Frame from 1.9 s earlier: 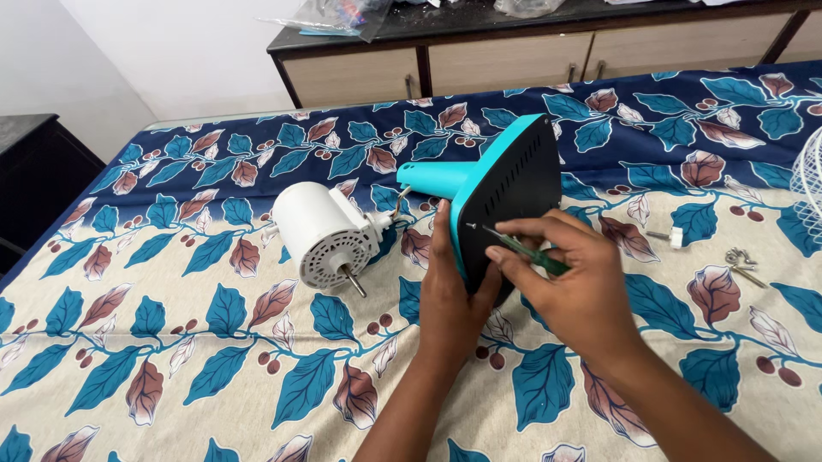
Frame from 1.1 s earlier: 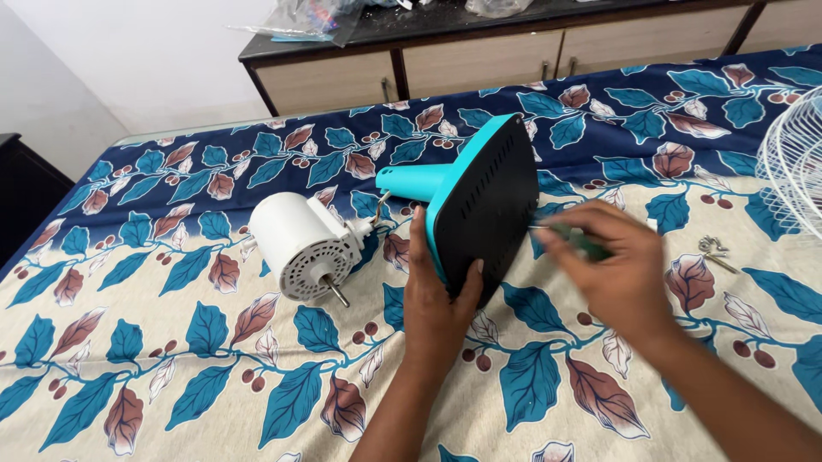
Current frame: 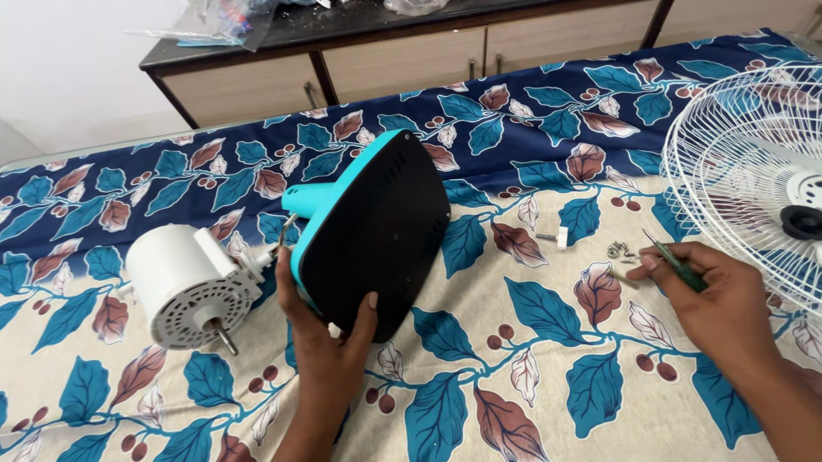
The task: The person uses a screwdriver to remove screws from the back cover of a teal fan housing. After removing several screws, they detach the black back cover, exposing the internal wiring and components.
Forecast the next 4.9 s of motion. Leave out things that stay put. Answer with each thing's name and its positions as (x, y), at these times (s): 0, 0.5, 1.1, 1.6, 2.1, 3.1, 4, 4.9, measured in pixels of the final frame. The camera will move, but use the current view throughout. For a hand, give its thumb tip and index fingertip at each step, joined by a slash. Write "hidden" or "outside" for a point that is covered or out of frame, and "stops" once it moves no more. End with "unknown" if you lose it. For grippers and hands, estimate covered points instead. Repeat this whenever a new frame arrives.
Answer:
teal fan base with black cover: (370, 234) (369, 233) (369, 233) (370, 232) (369, 234) (353, 249) (342, 255) (339, 256)
green-handled screwdriver: (676, 263) (661, 263) (640, 273) (643, 259) (623, 282) (660, 303) (627, 270) (442, 179)
long metal bolt: (623, 278) (636, 331) (636, 331) (636, 331) (636, 331) (628, 314) hidden hidden
left hand: (371, 299)/(280, 254) (369, 298)/(281, 252) (369, 299)/(282, 253) (370, 298)/(282, 252) (369, 300)/(280, 255) (304, 292)/(294, 257) (284, 296)/(281, 263) (275, 297)/(291, 267)
right hand: (649, 264)/(643, 259) (640, 264)/(654, 257) (625, 282)/(634, 269) (631, 269)/(643, 261) (604, 294)/(613, 277) (637, 311)/(647, 302) (604, 281)/(618, 270) (428, 186)/(423, 166)

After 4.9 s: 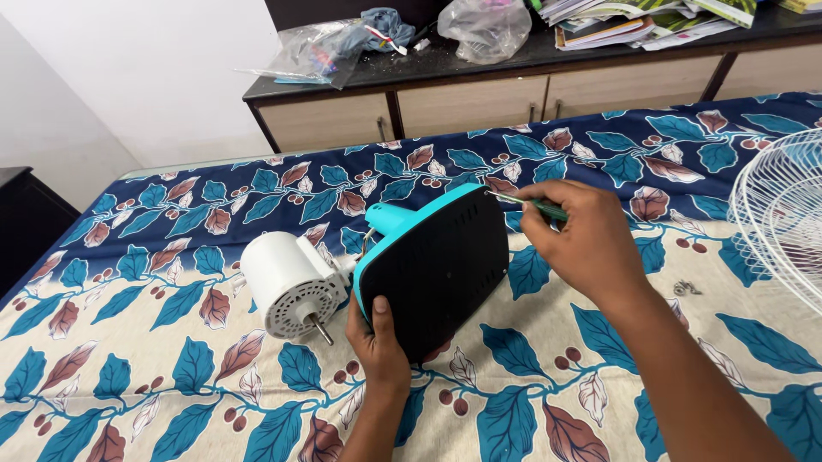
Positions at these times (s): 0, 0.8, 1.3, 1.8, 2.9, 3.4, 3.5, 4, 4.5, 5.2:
teal fan base with black cover: (430, 267) (449, 266) (435, 265) (433, 265) (434, 269) stops
green-handled screwdriver: (536, 205) (532, 206) (526, 210) (513, 201) (529, 211) (517, 206) (515, 206) (516, 210) (515, 211) (525, 216)
left hand: (377, 297)/(384, 273) (441, 244)/(413, 208) (467, 210)/(456, 186) (467, 212)/(460, 185) (473, 208)/(462, 197) stops
right hand: (524, 210)/(518, 193) (523, 211)/(516, 195) (517, 212)/(511, 197) (522, 213)/(503, 194) (522, 216)/(523, 208) (543, 220)/(518, 203) (543, 221)/(518, 205) (523, 215)/(522, 209) (517, 211)/(518, 211) (508, 219)/(515, 210)

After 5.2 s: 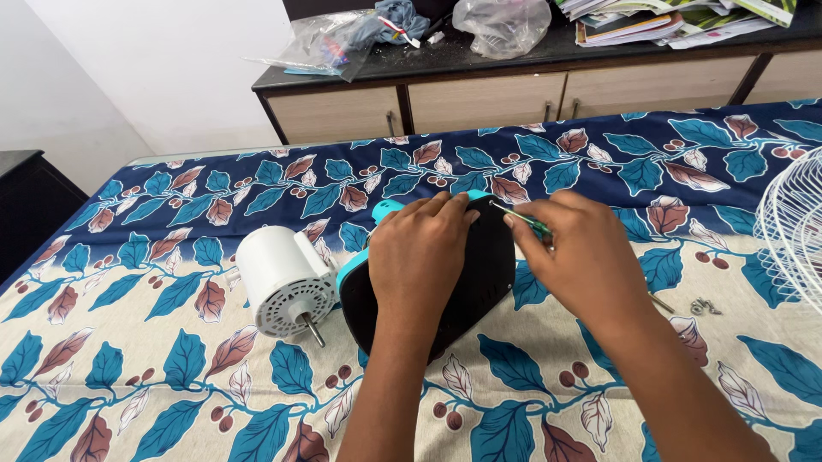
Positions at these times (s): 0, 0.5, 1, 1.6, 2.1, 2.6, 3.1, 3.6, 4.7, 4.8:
green-handled screwdriver: (528, 221) (521, 213) (514, 216) (518, 216) (512, 210) (511, 213) (521, 221) (511, 210) (525, 214) (518, 211)
right hand: (509, 223)/(518, 214) (534, 229)/(524, 215) (523, 224)/(521, 218) (519, 228)/(520, 214) (521, 214)/(531, 227) (517, 223)/(515, 217) (504, 226)/(514, 214) (520, 220)/(518, 221) (517, 224)/(525, 214) (525, 220)/(526, 214)

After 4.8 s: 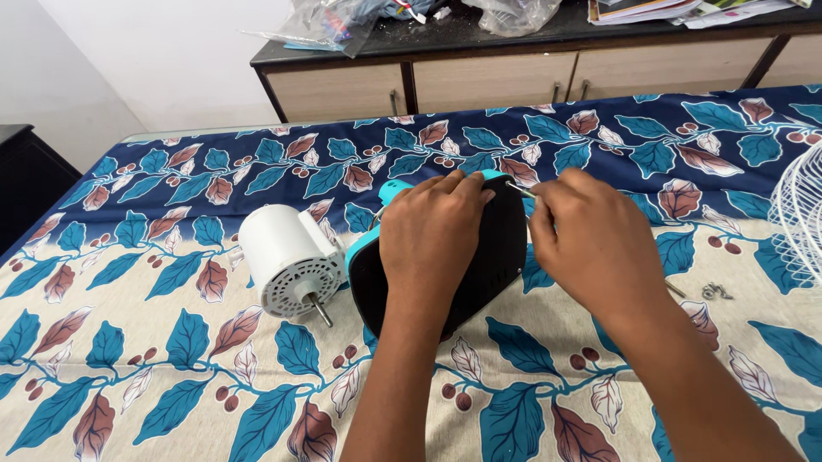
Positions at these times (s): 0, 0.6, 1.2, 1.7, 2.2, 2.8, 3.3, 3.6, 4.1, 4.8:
green-handled screwdriver: (530, 194) (539, 207) (545, 203) (537, 196) (534, 195) (544, 203) (531, 193) (540, 201) (538, 201) (544, 207)
right hand: (537, 204)/(538, 198) (517, 205)/(530, 184) (536, 212)/(544, 199) (543, 205)/(542, 197) (540, 204)/(547, 208) (525, 207)/(541, 194) (535, 205)/(533, 196) (537, 203)/(548, 211) (526, 209)/(539, 196) (525, 215)/(543, 199)

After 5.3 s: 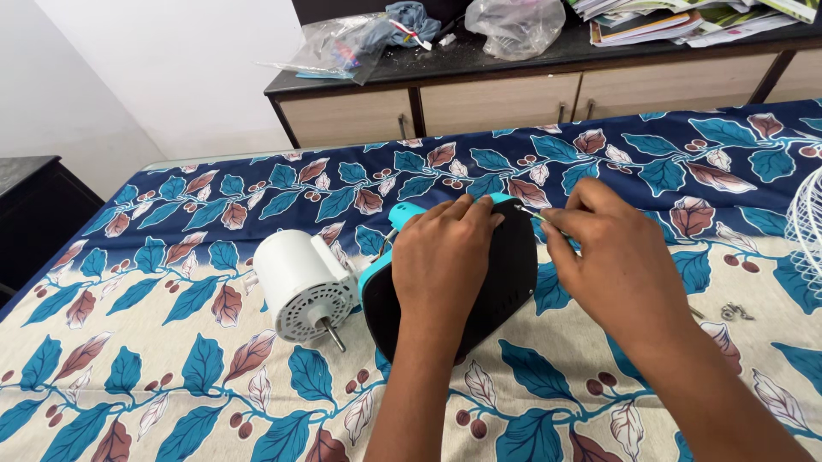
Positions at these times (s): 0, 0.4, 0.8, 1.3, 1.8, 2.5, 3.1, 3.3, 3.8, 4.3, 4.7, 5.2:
green-handled screwdriver: (542, 218) (545, 220) (553, 229) (555, 227) (552, 229) (566, 226) (562, 230) (566, 228) (562, 229) (561, 234) stops

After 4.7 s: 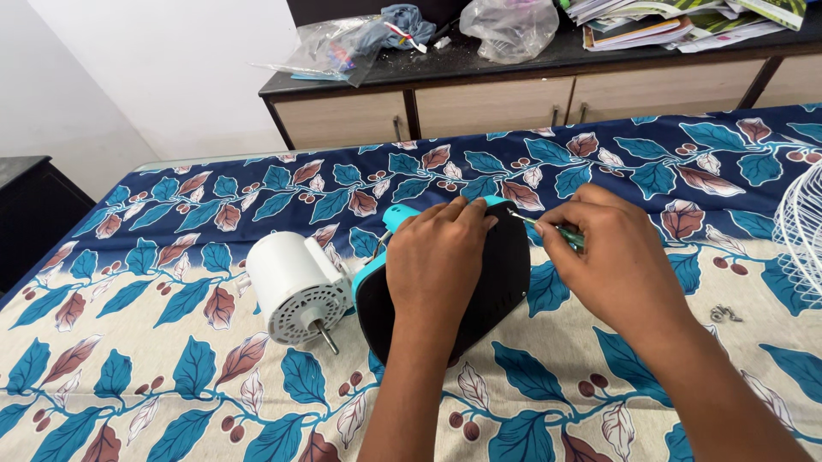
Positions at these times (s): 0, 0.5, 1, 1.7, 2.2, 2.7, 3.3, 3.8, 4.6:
green-handled screwdriver: (555, 231) (551, 235) (551, 232) (552, 228) (550, 230) (549, 231) (550, 225) (541, 220) (737, 334)
left hand: (492, 220)/(478, 205) (491, 219)/(477, 206) (493, 218)/(477, 203) (492, 216)/(478, 204) (492, 218)/(478, 204) (493, 220)/(477, 208) (494, 216)/(481, 211) (494, 220)/(480, 207) (492, 206)/(490, 184)
right hand: (544, 232)/(544, 225) (537, 234)/(542, 221) (541, 234)/(539, 221) (535, 232)/(536, 215) (542, 237)/(538, 221) (541, 238)/(536, 219) (511, 214)/(518, 200) (512, 210)/(520, 198) (707, 339)/(690, 323)

